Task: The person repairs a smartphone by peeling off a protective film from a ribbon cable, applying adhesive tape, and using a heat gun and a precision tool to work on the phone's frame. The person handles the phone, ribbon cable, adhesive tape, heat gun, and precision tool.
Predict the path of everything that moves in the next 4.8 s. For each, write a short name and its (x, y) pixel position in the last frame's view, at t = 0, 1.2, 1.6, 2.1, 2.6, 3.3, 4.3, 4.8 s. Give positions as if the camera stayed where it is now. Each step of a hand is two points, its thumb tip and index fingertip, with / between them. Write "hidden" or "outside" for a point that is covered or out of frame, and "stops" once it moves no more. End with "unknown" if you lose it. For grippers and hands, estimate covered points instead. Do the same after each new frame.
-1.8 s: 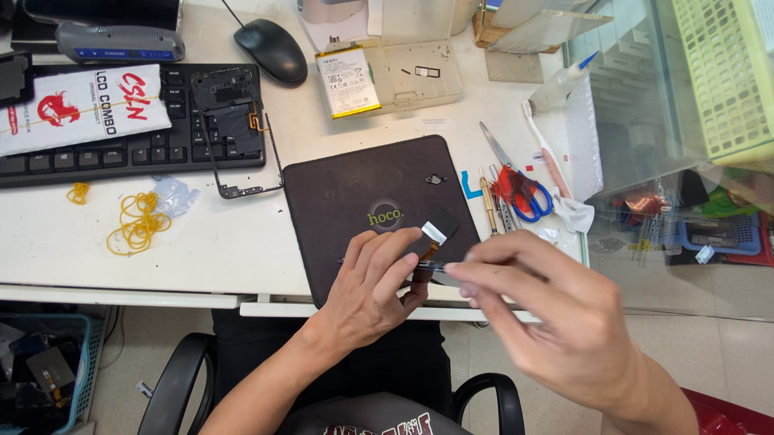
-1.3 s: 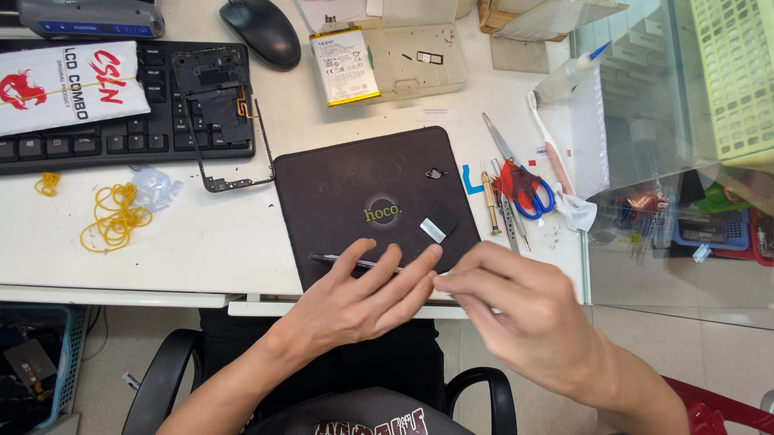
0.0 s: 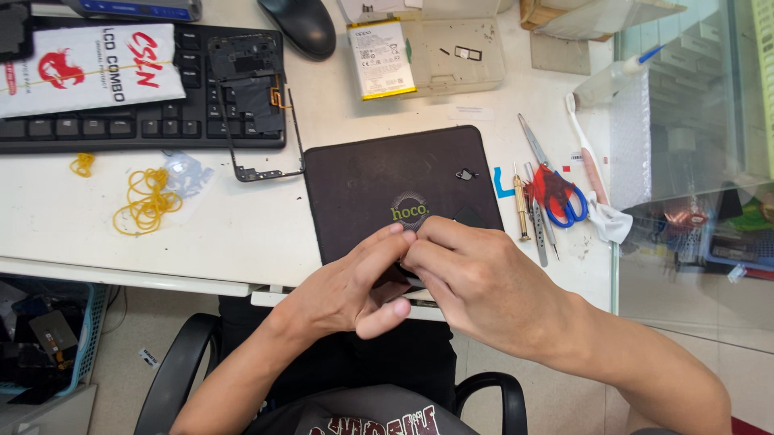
silver and black phone midframe: hidden hidden (453, 239) (409, 222) (452, 232) (486, 271) (480, 215) (482, 199)
phone display with orange ribbon cable: hidden (406, 244) (386, 242) (321, 216) (267, 220) (200, 242) (174, 260) (184, 264)
thin white prying blade: hidden (444, 217) (424, 190) (459, 199) (460, 194) (462, 186) stops
left hand: (407, 300)/(406, 241) (384, 276)/(407, 211) (395, 271)/(382, 208) (396, 295)/(360, 231) (356, 263)/(334, 212) (196, 279)/(201, 217) outside/(93, 257) outside/(72, 277)
right hand: (421, 277)/(412, 264) (444, 224)/(443, 224) (448, 182)/(444, 184) (458, 233)/(478, 174) (415, 263)/(428, 174) (486, 299)/(506, 231) (507, 232)/(498, 178) (498, 190)/(482, 177)

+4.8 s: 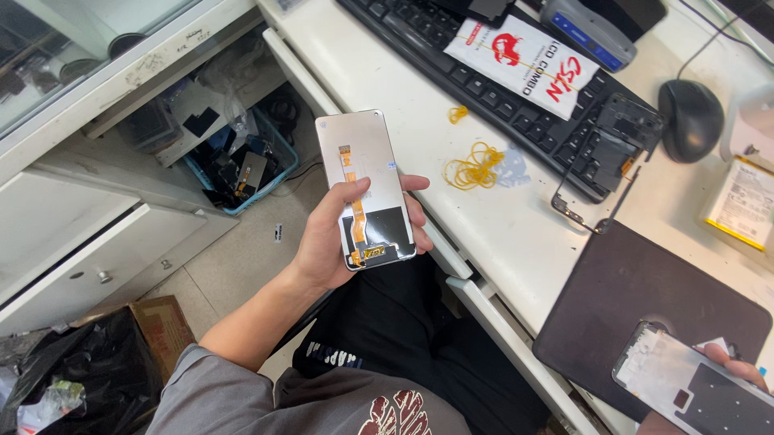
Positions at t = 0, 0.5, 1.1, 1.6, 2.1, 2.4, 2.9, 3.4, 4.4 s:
silver and black phone midframe: (701, 389) (655, 343) (631, 328) (658, 361) (659, 410) (626, 424) (647, 406) (645, 419) (643, 347)
phone display with orange ribbon cable: (365, 190) (286, 210) (247, 175) stops
thin white prying blade: (723, 372) (723, 372) (723, 372) (723, 372) (723, 372) (723, 372) (751, 407) (739, 396) hidden
left hand: (362, 178)/(424, 181) (277, 208)/(294, 207) (251, 205)/(250, 203) (441, 285)/(458, 269) (617, 414)/(659, 412) (632, 428)/(665, 430) (627, 390)/(661, 396) (597, 403)/(668, 416) (578, 349)/(635, 358)
right hand: (736, 401)/(719, 371) (705, 331)/(690, 307) (687, 325)/(686, 294) (711, 360)/(671, 308) (711, 400)/(657, 341) (670, 408)/(620, 370) (699, 431)/(764, 423) (727, 415)/(772, 393) (771, 327)/outside

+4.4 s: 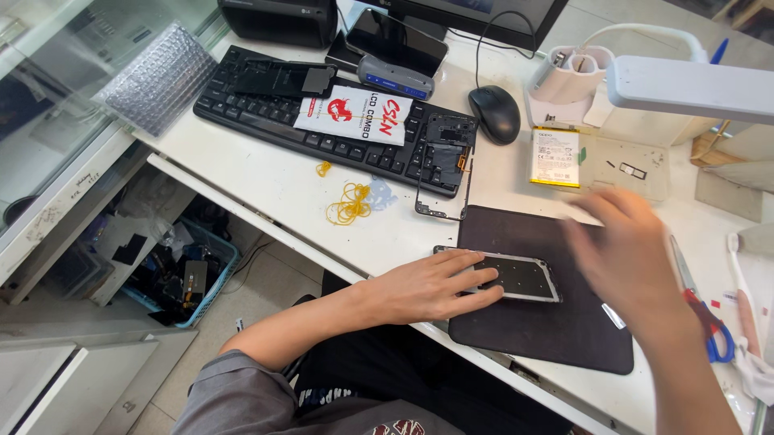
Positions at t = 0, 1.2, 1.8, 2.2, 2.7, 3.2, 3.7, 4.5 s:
silver and black phone midframe: (498, 275) (508, 282) (527, 323) (538, 331) stops
gray and blue rotary tool: (395, 77) (400, 41) (595, 393) (591, 391) (580, 390) (561, 397) stops
left hand: (459, 299)/(494, 287) (464, 310)/(493, 280) (498, 373)/(529, 326) (504, 372)/(544, 343) (521, 370)/(547, 351) (527, 361)/(536, 338) (530, 370)/(534, 344) (529, 369)/(532, 344)
right hand: (568, 223)/(577, 205) (399, 63)/(414, 38) (587, 380)/(615, 348) (584, 380)/(611, 346) (573, 380)/(599, 345) (553, 393)/(578, 353) (549, 392)/(575, 352) (548, 391)/(574, 351)

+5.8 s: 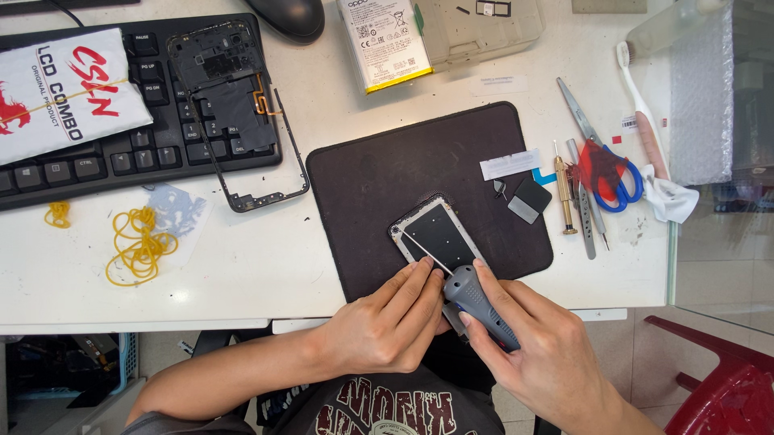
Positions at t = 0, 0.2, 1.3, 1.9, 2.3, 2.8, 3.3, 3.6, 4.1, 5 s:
gray and blue rotary tool: (481, 307) (482, 307) (483, 308) (480, 308) (482, 308) (484, 307) (488, 305) (500, 296) stops
right hand: (469, 322)/(480, 269) (470, 321)/(481, 269) (470, 321)/(481, 268) (468, 322)/(481, 269) (468, 322)/(481, 268) (470, 321)/(484, 269) (476, 316)/(490, 264) (488, 307)/(505, 251) (486, 302)/(506, 251) (485, 300)/(505, 251)

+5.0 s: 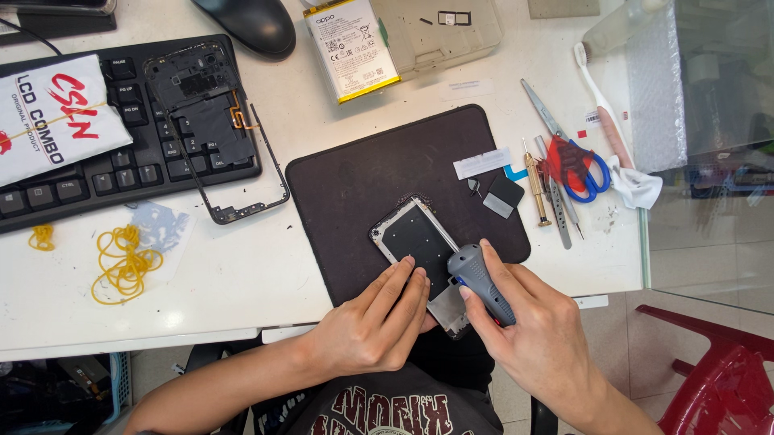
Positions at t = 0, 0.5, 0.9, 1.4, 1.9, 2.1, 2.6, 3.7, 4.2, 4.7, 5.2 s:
silver and black phone midframe: (429, 266) (429, 266) (428, 265) (426, 265) (427, 264) (428, 264) (431, 272) (388, 276) (386, 311) stops
gray and blue rotary tool: (481, 284) (480, 285) (477, 285) (478, 283) (478, 282) (477, 282) (608, 156) stops
silver precision knife: (568, 207) (568, 207) (568, 207) (568, 207) (568, 207) (568, 207) hidden (565, 224) (522, 268) (476, 261) (472, 265)
left hand: (430, 310)/(423, 282) (424, 309)/(424, 281) (429, 309)/(425, 280) (429, 310)/(423, 281) (426, 308)/(424, 280) (428, 309)/(424, 279) (418, 313)/(425, 293) (374, 316)/(401, 279) (373, 322)/(393, 287) stops
right hand: (469, 294)/(484, 245) (469, 297)/(482, 246) (467, 296)/(480, 248) (467, 295)/(481, 246) (467, 293)/(480, 243) (466, 292)/(479, 241) (585, 164)/(619, 134) (557, 220)/(564, 188) (481, 264)/(475, 254) (442, 257)/(432, 238) (437, 259)/(432, 245)

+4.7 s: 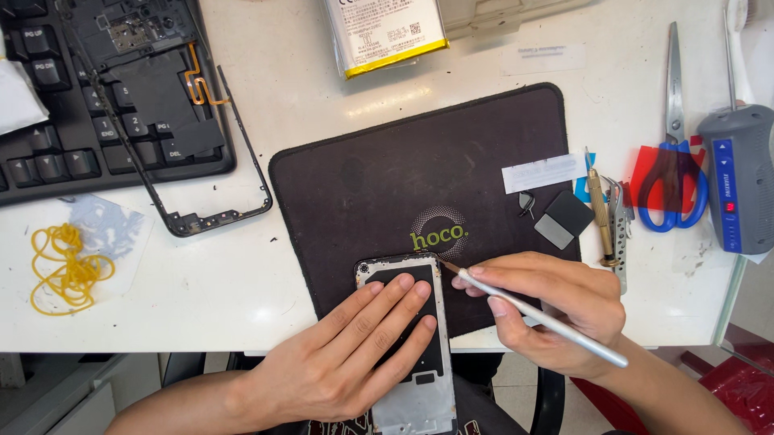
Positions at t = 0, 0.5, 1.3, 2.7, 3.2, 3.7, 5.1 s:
silver precision knife: (535, 314) (528, 314) (511, 342) (523, 319) (526, 308) (522, 301) (533, 303)
right hand: (487, 293)/(480, 268) (480, 291)/(477, 274) (470, 302)/(470, 283) (474, 295)/(466, 275) (480, 292)/(468, 272) (477, 289)/(463, 266) (491, 290)/(474, 272)

